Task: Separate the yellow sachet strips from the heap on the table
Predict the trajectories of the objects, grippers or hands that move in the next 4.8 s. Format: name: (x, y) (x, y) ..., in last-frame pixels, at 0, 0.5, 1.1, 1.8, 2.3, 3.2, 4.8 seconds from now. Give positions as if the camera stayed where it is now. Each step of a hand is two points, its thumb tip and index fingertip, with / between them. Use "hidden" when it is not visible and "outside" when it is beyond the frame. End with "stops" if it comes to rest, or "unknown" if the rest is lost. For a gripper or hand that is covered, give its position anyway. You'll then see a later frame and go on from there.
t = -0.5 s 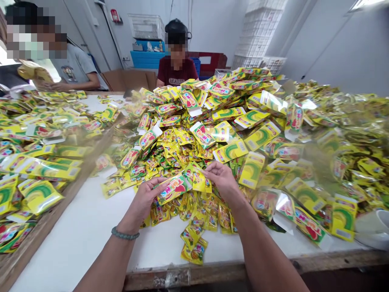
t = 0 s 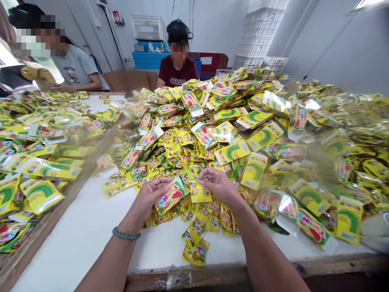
yellow-green snack carton: (170, 195) (172, 198) (173, 203) (176, 204) (176, 205) (174, 197) hidden
yellow sachet strip: (198, 187) (200, 194) (200, 201) (196, 190) (192, 189) (186, 181) hidden
left hand: (173, 187)/(173, 181) (177, 188)/(176, 182) (180, 191)/(178, 185) (184, 193)/(182, 187) (184, 193)/(183, 187) (179, 186)/(178, 180) unknown
right hand: (196, 181)/(200, 181) (198, 186)/(197, 185) (195, 193)/(195, 192) (194, 179)/(196, 175) (188, 179)/(195, 175) (186, 184)/(187, 177) (225, 192)/(216, 189)

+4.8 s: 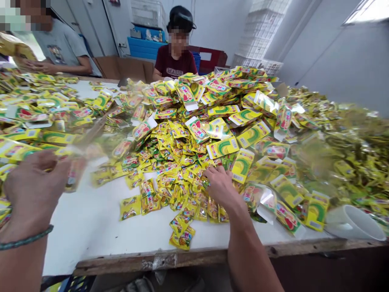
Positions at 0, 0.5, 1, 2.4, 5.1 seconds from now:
yellow sachet strip: hidden (185, 176) (178, 176) (169, 173) hidden
right hand: (213, 184)/(205, 180) (188, 169)/(189, 169) (181, 174)/(184, 175) (181, 172)/(183, 177) unknown

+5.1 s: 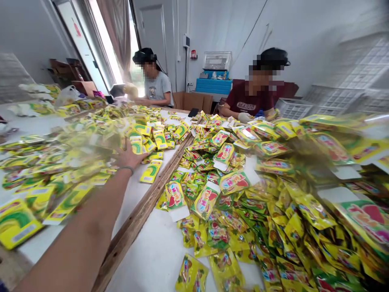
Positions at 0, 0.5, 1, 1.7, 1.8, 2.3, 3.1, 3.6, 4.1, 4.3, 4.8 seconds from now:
yellow-green snack carton: (176, 199) (176, 199) (180, 209) outside outside outside outside outside hidden hidden hidden
left hand: (150, 152)/(125, 141) (161, 185)/(173, 164) (173, 222)/(174, 195) outside outside outside outside outside (191, 217)/(180, 202) (227, 251)/(223, 226) outside

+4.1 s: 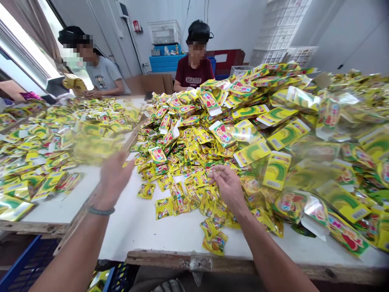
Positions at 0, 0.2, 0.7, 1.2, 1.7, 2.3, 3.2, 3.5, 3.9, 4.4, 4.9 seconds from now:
yellow-green snack carton: (157, 155) (157, 155) (157, 155) (157, 155) (157, 155) (155, 148) (182, 184) (190, 181) (193, 188) (195, 191) (192, 195)
yellow sachet strip: (204, 176) (199, 178) (191, 178) (197, 183) (200, 181) (197, 183) (209, 172) (210, 171) (210, 173) (208, 176) hidden
left hand: (132, 157)/(127, 154) (165, 173)/(165, 164) (190, 182)/(182, 182) (194, 177)/(189, 176) (202, 184)/(197, 174) (168, 147)/(154, 145) (188, 173)/(188, 172) (207, 190)/(204, 184) (204, 189)/(203, 183) (205, 189)/(199, 177) (202, 190)/(197, 179)
right hand: (213, 171)/(214, 169) (208, 175)/(208, 175) (200, 179)/(200, 171) (203, 179)/(205, 179) (201, 182)/(204, 182) (202, 180)/(204, 182) (217, 169)/(218, 170) (218, 167)/(220, 169) (217, 172)/(216, 171) (210, 175)/(211, 174) (207, 180)/(210, 181)

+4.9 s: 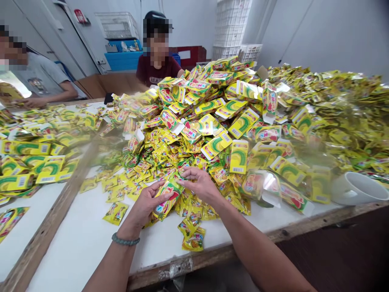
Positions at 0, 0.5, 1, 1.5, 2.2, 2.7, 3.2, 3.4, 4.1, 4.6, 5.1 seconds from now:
yellow-green snack carton: hidden hidden hidden hidden (164, 183) (167, 196) (167, 196) (167, 196) (170, 199) stops
green sachet: hidden hidden hidden hidden (182, 167) (177, 179) (175, 179) (176, 178) hidden hidden hidden
yellow sachet: hidden hidden hidden hidden hidden hidden (193, 169) (197, 164) (180, 184) hidden hidden
right hand: (177, 181)/(181, 181) (175, 186)/(176, 193) (192, 161)/(199, 154) (209, 156)/(201, 152) (179, 166)/(185, 168) (175, 182)/(185, 185) (195, 171)/(197, 166) (193, 168)/(193, 163) (180, 186)/(180, 182) (178, 178)/(179, 179) (179, 181)/(179, 185)

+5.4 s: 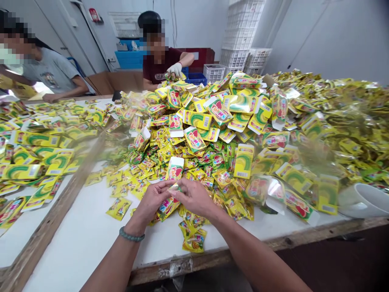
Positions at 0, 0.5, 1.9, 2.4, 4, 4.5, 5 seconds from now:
yellow-green snack carton: (168, 204) (78, 168) (84, 169) stops
yellow-green snack carton: (175, 170) (175, 170) (177, 189) (173, 190) (143, 207) hidden hidden
green sachet: hidden hidden hidden hidden hidden (214, 163) (208, 169)
left hand: (181, 190)/(181, 183) (132, 157)/(111, 151) (181, 183)/(178, 174) (179, 182)/(178, 175) (159, 202)/(158, 190) (173, 175)/(171, 178) (198, 183)/(192, 182)
right hand: (171, 191)/(174, 192) (194, 179)/(196, 171) (216, 159)/(219, 151) (219, 161)/(217, 162) (182, 180)/(180, 177) (216, 173)/(211, 165) (213, 166)/(211, 161)

